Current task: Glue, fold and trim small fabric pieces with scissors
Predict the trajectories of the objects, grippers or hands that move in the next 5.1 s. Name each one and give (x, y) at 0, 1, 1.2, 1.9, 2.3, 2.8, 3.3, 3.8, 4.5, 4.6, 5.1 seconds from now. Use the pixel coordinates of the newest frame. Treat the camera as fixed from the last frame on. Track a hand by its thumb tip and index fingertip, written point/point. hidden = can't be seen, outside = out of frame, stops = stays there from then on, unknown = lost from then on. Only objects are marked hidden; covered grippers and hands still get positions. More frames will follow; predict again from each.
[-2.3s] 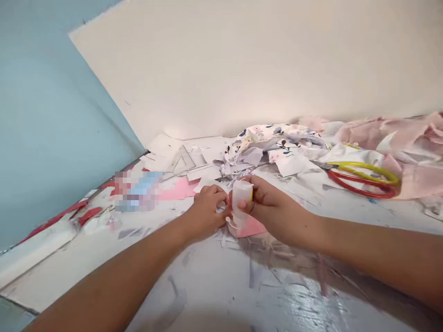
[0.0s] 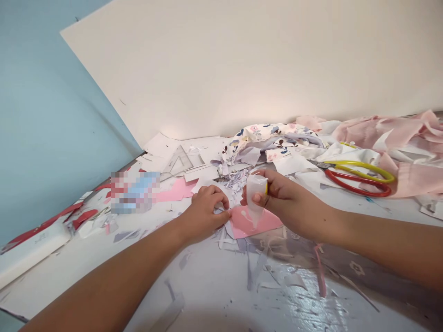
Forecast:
small white glue bottle with yellow label: (256, 196) (280, 190) (285, 189) (282, 181) (278, 176) (274, 173) (260, 175) (244, 179) (231, 185) (231, 185) (232, 190)
right hand: (249, 194)/(251, 193) (273, 185)/(273, 189) (277, 185)/(277, 187) (275, 176)/(274, 179) (272, 171)/(271, 172) (268, 169)/(266, 170) (255, 172)/(255, 172) (239, 176)/(239, 175) (227, 183)/(227, 180) (226, 182)/(227, 179) (227, 188)/(227, 184)

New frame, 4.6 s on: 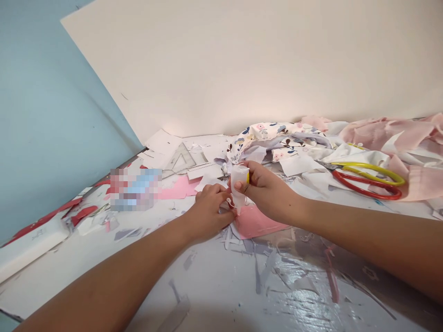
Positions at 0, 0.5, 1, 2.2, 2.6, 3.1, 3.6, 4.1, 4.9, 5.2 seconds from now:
small white glue bottle with yellow label: (239, 184) (240, 189) (243, 201) hidden (298, 164) (340, 143) (310, 161) (288, 174) (278, 185) (278, 185)
right hand: (235, 180)/(235, 178) (236, 187)/(236, 183) (238, 195)/(236, 190) unknown

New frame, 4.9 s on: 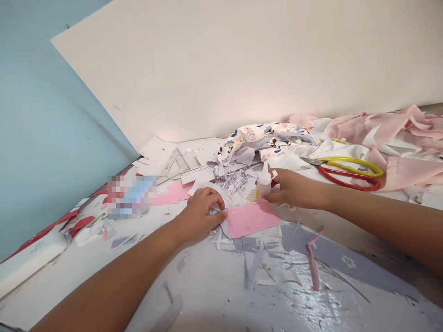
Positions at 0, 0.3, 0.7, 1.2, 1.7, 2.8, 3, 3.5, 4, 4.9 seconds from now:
small white glue bottle with yellow label: (264, 184) (264, 184) (264, 184) (271, 173) stops
left hand: (224, 212)/(223, 214) (220, 209)/(221, 210) (222, 211)/(222, 214) (222, 210)/(222, 213) (223, 210)/(224, 214) (217, 210)/(216, 209) (218, 210)/(217, 207) (215, 211)/(215, 206) (214, 212)/(215, 207) (221, 204)/(214, 203)
right hand: (269, 198)/(268, 193) (270, 199)/(267, 193) (267, 197)/(266, 193) (269, 186)/(272, 177) (269, 176)/(272, 154) (264, 193)/(262, 201) (261, 194)/(263, 203) (260, 193)/(266, 203) (259, 195)/(267, 203) (258, 197)/(267, 204)

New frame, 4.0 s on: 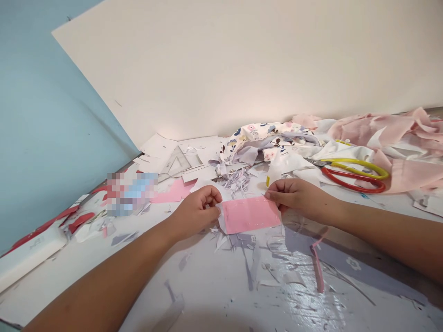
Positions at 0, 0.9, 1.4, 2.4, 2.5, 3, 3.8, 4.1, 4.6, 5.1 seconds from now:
bright pink fabric rectangle: (251, 214) (251, 215) (251, 212) (246, 209) (245, 209) (245, 209) (245, 209) (244, 207) (250, 212) (250, 214)
pale pink thin fabric rectangle: (206, 181) (206, 181) (206, 181) hidden hidden hidden hidden hidden (213, 194) (208, 188)
left hand: (217, 210)/(218, 206) (225, 203)/(217, 202) (223, 201)/(216, 200) (220, 197)/(214, 197) (220, 197)/(214, 197) (220, 199)/(214, 198) (219, 197)/(214, 197) (208, 183)/(209, 188) (199, 186)/(200, 184) (192, 174)/(192, 175)
right hand: (263, 195)/(271, 203) (261, 196)/(271, 204) (264, 188)/(271, 196) (275, 220)/(262, 201) (274, 219)/(262, 201) (274, 217)/(264, 200) (274, 215)/(265, 198) (272, 213)/(264, 196) (287, 212)/(267, 195) (286, 205)/(275, 198)

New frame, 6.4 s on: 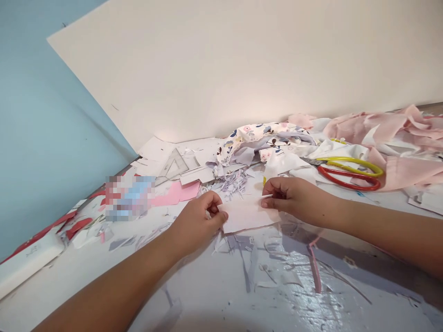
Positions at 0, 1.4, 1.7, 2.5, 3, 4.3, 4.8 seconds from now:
pale pink thin fabric rectangle: (248, 214) (245, 213) (244, 213) (243, 214) (248, 213) (243, 214) (241, 207)
left hand: (225, 212)/(219, 213) (228, 223)/(237, 210) (227, 222)/(236, 207) (233, 224)/(240, 211) (226, 216)/(236, 202) (227, 218)/(224, 208) (226, 204)/(217, 195)
right hand: (262, 201)/(275, 203) (261, 208)/(251, 204) (261, 218)/(249, 208) (258, 219)/(251, 217) (266, 193)/(253, 187) (260, 209)/(259, 198) (255, 203)/(257, 197)

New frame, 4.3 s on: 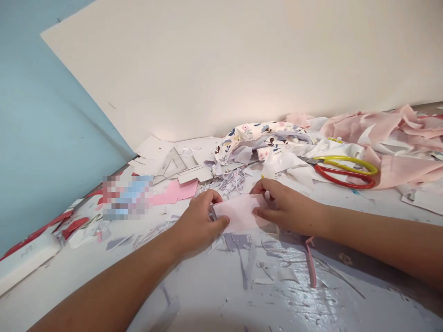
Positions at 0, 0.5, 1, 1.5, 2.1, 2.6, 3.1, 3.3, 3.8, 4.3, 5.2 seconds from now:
pale pink thin fabric rectangle: (240, 212) (238, 205) (238, 204) (237, 204) (236, 202) (238, 205) (239, 203) stops
left hand: (225, 216)/(221, 207) (223, 202)/(215, 194) (220, 196)/(215, 202) (227, 202)/(219, 202) (225, 201)/(218, 202) (227, 201)/(218, 204) (225, 202)/(218, 203) (224, 199)/(219, 199) (221, 196)/(215, 203) stops
right hand: (258, 207)/(257, 197) (252, 201)/(254, 195) (252, 200)/(257, 196) (253, 199)/(259, 195) (254, 195)/(264, 198) (252, 193)/(258, 198) (254, 192)/(255, 196) (253, 194)/(261, 199) (253, 199)/(265, 202) (254, 196)/(262, 202) (253, 190)/(266, 198)

